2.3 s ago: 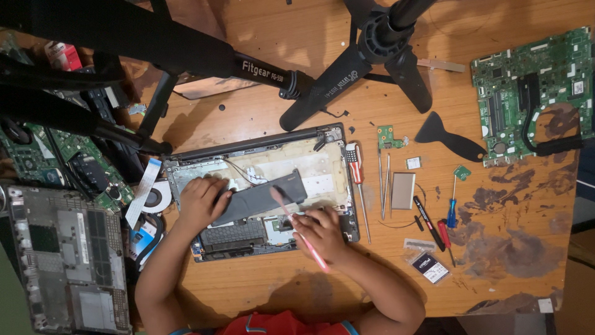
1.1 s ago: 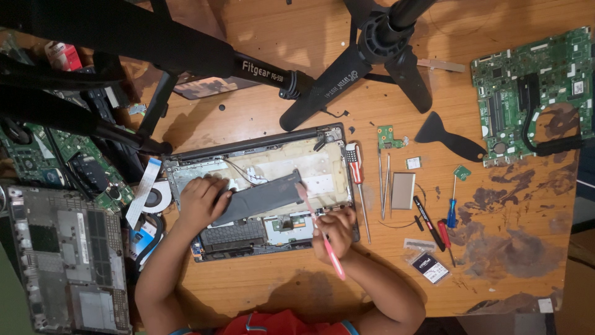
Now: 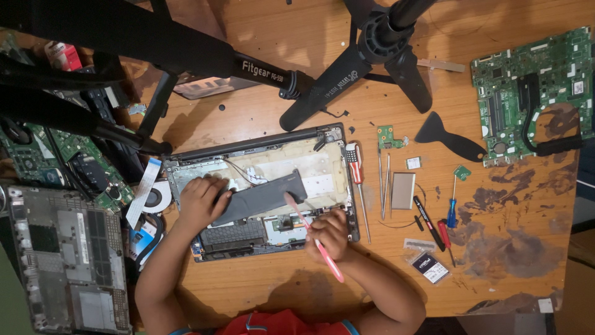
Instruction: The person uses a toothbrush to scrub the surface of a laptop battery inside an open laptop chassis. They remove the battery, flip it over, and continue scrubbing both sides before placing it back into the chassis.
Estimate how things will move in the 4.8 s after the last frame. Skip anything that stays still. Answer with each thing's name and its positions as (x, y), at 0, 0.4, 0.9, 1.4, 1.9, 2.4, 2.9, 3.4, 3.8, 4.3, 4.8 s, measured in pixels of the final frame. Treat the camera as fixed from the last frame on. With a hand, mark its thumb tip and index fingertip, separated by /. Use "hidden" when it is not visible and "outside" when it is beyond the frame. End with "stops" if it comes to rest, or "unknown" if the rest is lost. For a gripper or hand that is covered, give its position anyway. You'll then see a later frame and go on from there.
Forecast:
pink toothbrush: (313, 237) (312, 230) (302, 237) (307, 231) (297, 232) (295, 221) (283, 230) (269, 224) (265, 246) (283, 223) (279, 229)
right hand: (310, 226)/(311, 231) (304, 226)/(306, 227) (297, 233)/(300, 234) (296, 230)/(301, 230) (297, 238)/(299, 238) (299, 234)/(303, 237) (300, 260)/(291, 244) (300, 233)/(288, 225) (288, 244)/(288, 235) (294, 235)/(288, 226) (291, 236)/(287, 227)

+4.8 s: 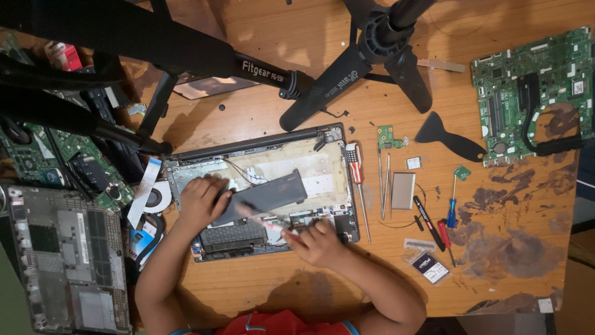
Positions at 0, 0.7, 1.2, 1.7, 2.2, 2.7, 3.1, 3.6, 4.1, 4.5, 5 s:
pink toothbrush: (279, 229) (282, 226) (282, 224) (288, 217) (281, 224) (275, 233) (277, 231) (275, 229) (269, 228) (272, 216) (269, 228)
right hand: (291, 236)/(287, 227) (296, 232)/(298, 231) (292, 233)/(298, 233) (297, 227)/(301, 227) (297, 232)/(299, 231) (292, 239)/(288, 234) (296, 236)/(293, 232) (294, 236)/(291, 229) (293, 231)/(286, 223) (294, 229)/(289, 220) (292, 233)/(286, 223)

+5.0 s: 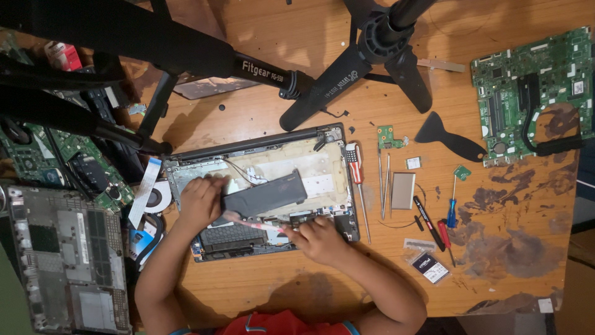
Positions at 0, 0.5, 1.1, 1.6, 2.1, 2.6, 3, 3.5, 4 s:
pink toothbrush: (270, 228) (271, 220) (274, 221) (272, 233) (289, 203) (277, 223) (277, 224) (273, 227) (271, 234)
left hand: (216, 192)/(225, 179) (217, 189)/(219, 176) (228, 192)/(219, 175) (227, 192)/(219, 175) (225, 193)/(219, 176) (222, 193)/(217, 175) (211, 186)/(215, 180) (220, 190)/(220, 183) (222, 190)/(220, 184)
right hand: (292, 233)/(286, 223) (294, 233)/(290, 223) (290, 236)/(295, 229) (288, 237)/(291, 230) (305, 227)/(308, 217) (295, 233)/(299, 226) (297, 234)/(299, 229) (290, 237)/(294, 229) (286, 238)/(288, 225)

